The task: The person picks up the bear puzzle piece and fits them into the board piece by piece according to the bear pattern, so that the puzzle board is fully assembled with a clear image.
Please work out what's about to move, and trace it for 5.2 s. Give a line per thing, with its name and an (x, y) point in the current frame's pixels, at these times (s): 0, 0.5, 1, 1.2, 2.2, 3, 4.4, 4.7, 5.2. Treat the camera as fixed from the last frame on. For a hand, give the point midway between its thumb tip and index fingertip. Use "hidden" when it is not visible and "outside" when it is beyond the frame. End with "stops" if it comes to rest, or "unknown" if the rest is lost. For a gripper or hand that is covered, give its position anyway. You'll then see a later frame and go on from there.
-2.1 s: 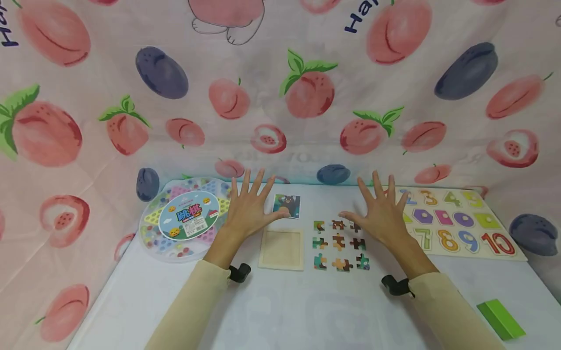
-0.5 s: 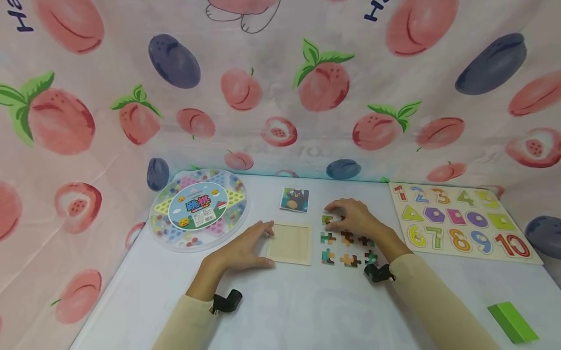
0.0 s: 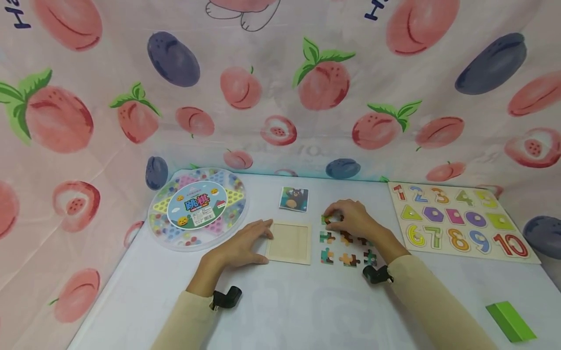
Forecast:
green corner puzzle piece: (326, 220) (325, 219) (314, 219) (305, 221) (281, 231) stops
right hand: (326, 221) (326, 222) (317, 219) (307, 220) (283, 232) (281, 230) (298, 217) (326, 207) (344, 211)

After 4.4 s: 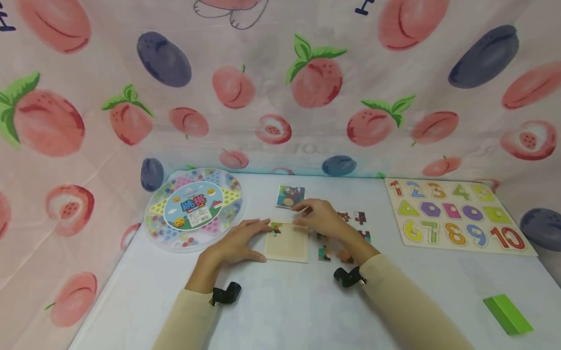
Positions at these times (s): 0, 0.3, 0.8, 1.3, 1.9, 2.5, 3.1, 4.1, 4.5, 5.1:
bear face puzzle piece: (344, 216) (344, 216) (344, 216) (343, 216) (342, 216) (340, 207) (321, 220) (288, 226) stops
right hand: (294, 216) (323, 205) (341, 209) (342, 216) (343, 216) (340, 207) (321, 220) (288, 226) stops

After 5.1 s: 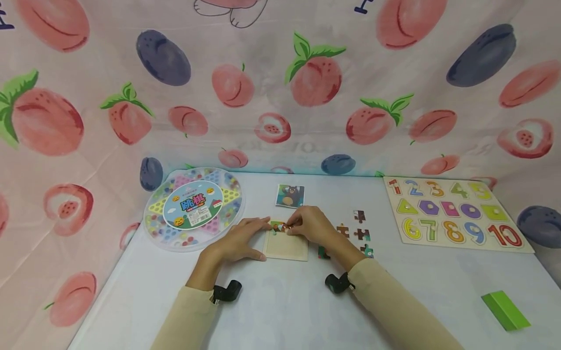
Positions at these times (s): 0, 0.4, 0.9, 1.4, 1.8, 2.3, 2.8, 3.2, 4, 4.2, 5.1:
dark corner puzzle piece: (359, 216) (359, 216) (359, 216) (359, 216) (359, 216) (359, 216) (359, 216) (360, 214) (362, 213) (361, 213) (331, 205)
right hand: (288, 229) (287, 229) (287, 228) (290, 226) (312, 209) (347, 203) (358, 210) (358, 212) (358, 217) (358, 216) (331, 205)

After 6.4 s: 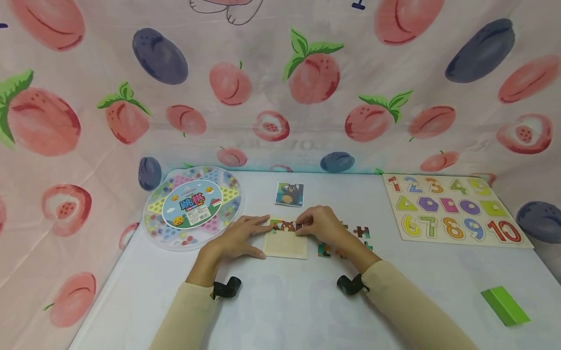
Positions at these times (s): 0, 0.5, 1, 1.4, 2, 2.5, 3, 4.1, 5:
teal edge puzzle piece: (323, 231) (323, 231) (323, 231) (323, 231) (323, 231) (323, 231) (323, 231) (323, 229) (306, 231)
right hand: (297, 229) (296, 230) (296, 230) (296, 230) (300, 228) (323, 213) (326, 228) (326, 232) (308, 232)

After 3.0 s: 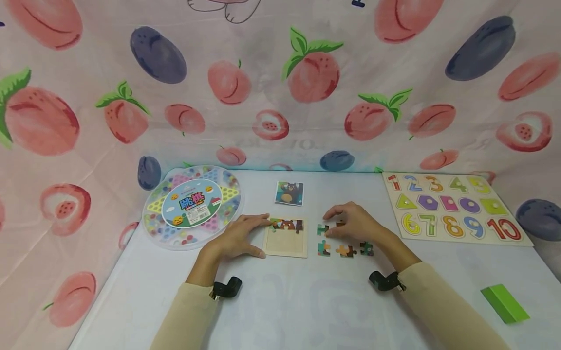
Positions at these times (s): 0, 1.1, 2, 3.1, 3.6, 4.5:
teal edge puzzle piece: (323, 229) (323, 228) (305, 230) (275, 232) stops
right hand: (326, 227) (326, 231) (308, 231) (279, 233) stops

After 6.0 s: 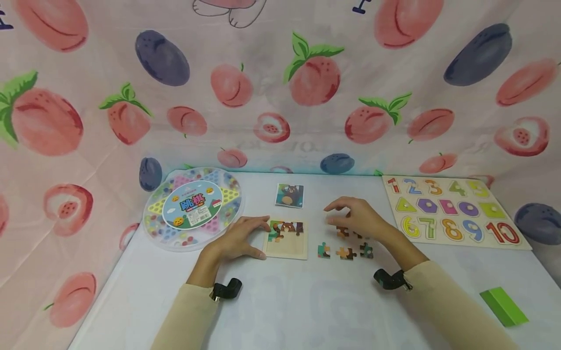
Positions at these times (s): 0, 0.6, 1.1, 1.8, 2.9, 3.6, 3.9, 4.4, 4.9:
brown bear belly puzzle piece: (343, 232) (343, 232) (342, 230) (342, 227) (317, 222) (298, 230) (292, 231) (285, 234) (283, 236)
right hand: (327, 216) (340, 228) (338, 230) (338, 228) (316, 224) (299, 231) (294, 230) (286, 234) (283, 237)

